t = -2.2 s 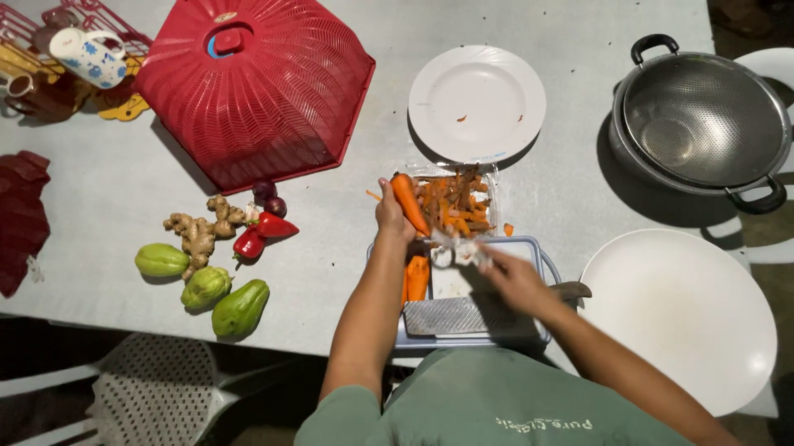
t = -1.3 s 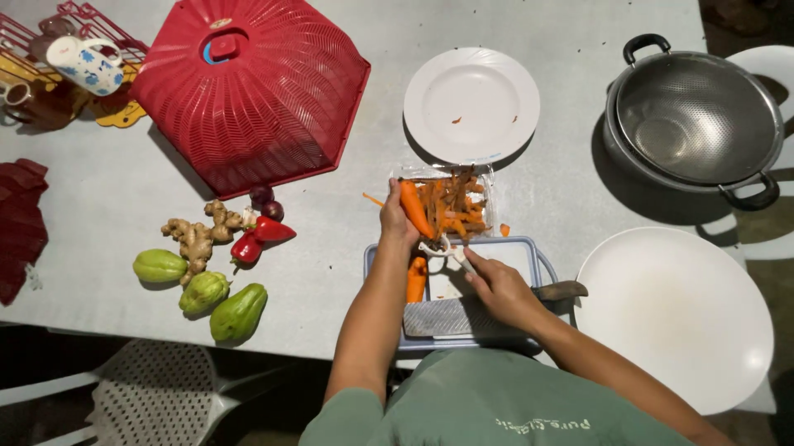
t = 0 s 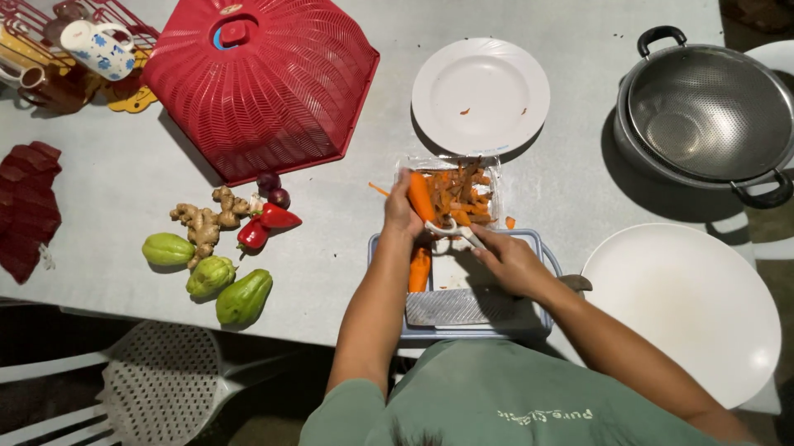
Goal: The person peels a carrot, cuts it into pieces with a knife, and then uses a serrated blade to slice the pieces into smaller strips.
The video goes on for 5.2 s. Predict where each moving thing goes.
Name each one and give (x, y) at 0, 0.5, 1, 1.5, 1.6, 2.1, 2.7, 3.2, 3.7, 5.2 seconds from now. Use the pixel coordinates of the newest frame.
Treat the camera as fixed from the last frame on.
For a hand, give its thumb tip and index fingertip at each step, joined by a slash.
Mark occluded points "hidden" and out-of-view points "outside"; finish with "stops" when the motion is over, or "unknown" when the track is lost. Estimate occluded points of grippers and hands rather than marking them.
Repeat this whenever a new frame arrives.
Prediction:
large peeled carrot: (421, 198) (410, 197) (417, 199) (425, 193) (423, 194) (408, 194) (417, 202) (423, 210) (426, 222) (452, 286)
white vegetable peeler: (463, 234) (459, 237) (468, 237) (470, 226) (471, 225) (483, 223) (464, 223) (470, 216) (476, 217) (470, 205)
serrated cleaver knife with dark handle: (489, 302) (489, 302) (489, 302) (489, 302) (489, 302) (489, 302) (489, 302) (489, 302) (489, 302) (495, 288)
left hand: (402, 169)/(417, 167) (378, 176)/(401, 174) (386, 162)/(403, 172) (410, 159)/(405, 165) (401, 159)/(400, 166) (382, 160)/(394, 169) (401, 164)/(411, 175) (412, 169)/(436, 190) (438, 227)/(444, 210) (466, 301)/(450, 283)
right hand: (476, 252)/(473, 225) (472, 257)/(466, 226) (485, 258)/(479, 225) (489, 251)/(479, 220) (491, 251)/(484, 220) (496, 246)/(492, 216) (496, 235)/(472, 221) (495, 230)/(478, 210) (489, 228)/(482, 207) (519, 305)/(506, 288)

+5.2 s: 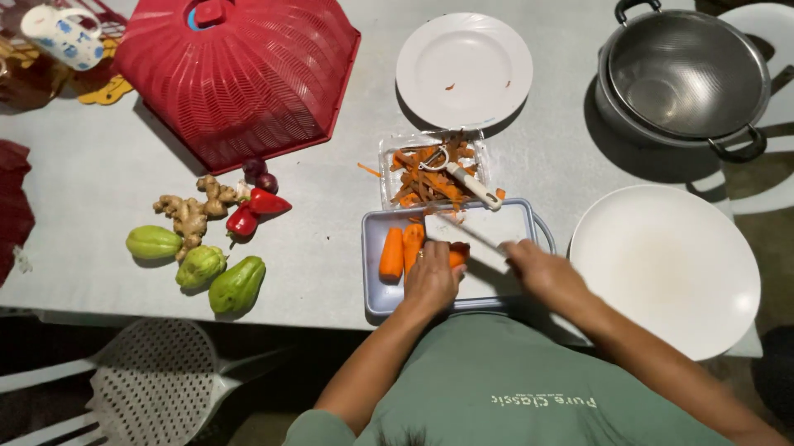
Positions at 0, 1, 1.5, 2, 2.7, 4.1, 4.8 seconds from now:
large peeled carrot: (448, 256) (453, 259) (435, 259) (435, 254) (432, 257) (407, 262) (387, 233)
serrated cleaver knife with dark handle: (491, 251) (458, 242) (485, 224) (453, 258) (443, 240) (466, 264) (452, 259)
left hand: (462, 270)/(445, 253) (465, 273)/(451, 247) (428, 245)/(441, 244) (441, 258)/(444, 270) (448, 251)/(428, 239) (402, 250)/(416, 238) (391, 239)/(380, 217)
right hand: (516, 268)/(502, 252) (483, 261)/(476, 245) (498, 248)/(496, 238) (480, 285)/(461, 254) (459, 258)/(458, 248) (459, 280)/(464, 254) (463, 234)/(456, 232)

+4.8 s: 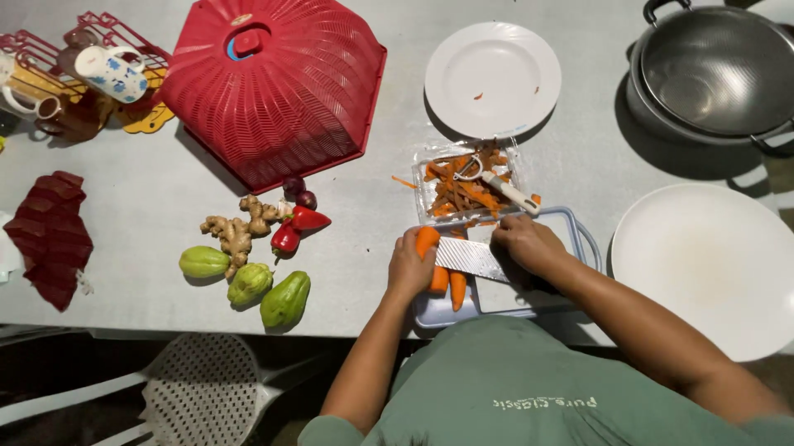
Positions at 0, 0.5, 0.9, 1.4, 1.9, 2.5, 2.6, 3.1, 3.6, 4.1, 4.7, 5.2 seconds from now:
large peeled carrot: (427, 244) (445, 240) (446, 248) (438, 236) (427, 233) (440, 239) (446, 236) (451, 241) (447, 237) (451, 245) stops
serrated cleaver knife with dark handle: (490, 263) (490, 263) (490, 263) (490, 263) (490, 263) (503, 270) (508, 268) (530, 230) (531, 225) (534, 225) (537, 227) (541, 228)
left hand: (432, 250)/(419, 229) (446, 248)/(433, 221) (444, 257)/(434, 230) (437, 244)/(425, 219) (438, 248)/(448, 230) (430, 249)/(427, 220) (435, 246)/(431, 214) (451, 250)/(435, 219) (440, 248)/(433, 221) (452, 261)/(439, 231) stops
right hand: (504, 242)/(496, 240) (492, 246)/(494, 243) (486, 235)/(483, 231) (475, 204)/(474, 206) (477, 203)/(484, 200) (523, 292)/(510, 268) (538, 291)/(520, 272) (533, 262)/(525, 235) (517, 256)/(518, 233) (507, 261)/(506, 241) stops

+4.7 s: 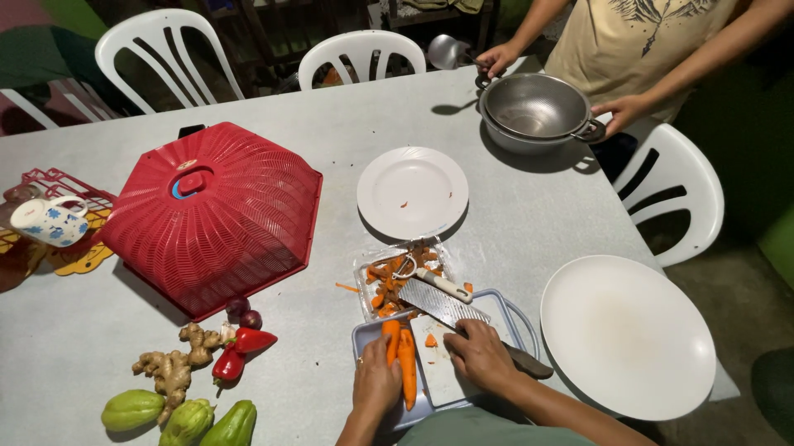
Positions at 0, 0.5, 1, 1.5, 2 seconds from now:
serrated cleaver knife with dark handle: (462, 317) (463, 318) (471, 324) (445, 336) (445, 336)
left hand: (396, 361)/(385, 334) (399, 363)/(383, 331) (424, 357)/(411, 329) (360, 364)/(342, 343) (281, 343)/(261, 328)
right hand: (453, 352)/(447, 338) (453, 355)/(447, 338) (450, 357)/(445, 344) (414, 359)/(403, 339) (411, 359)/(400, 341)

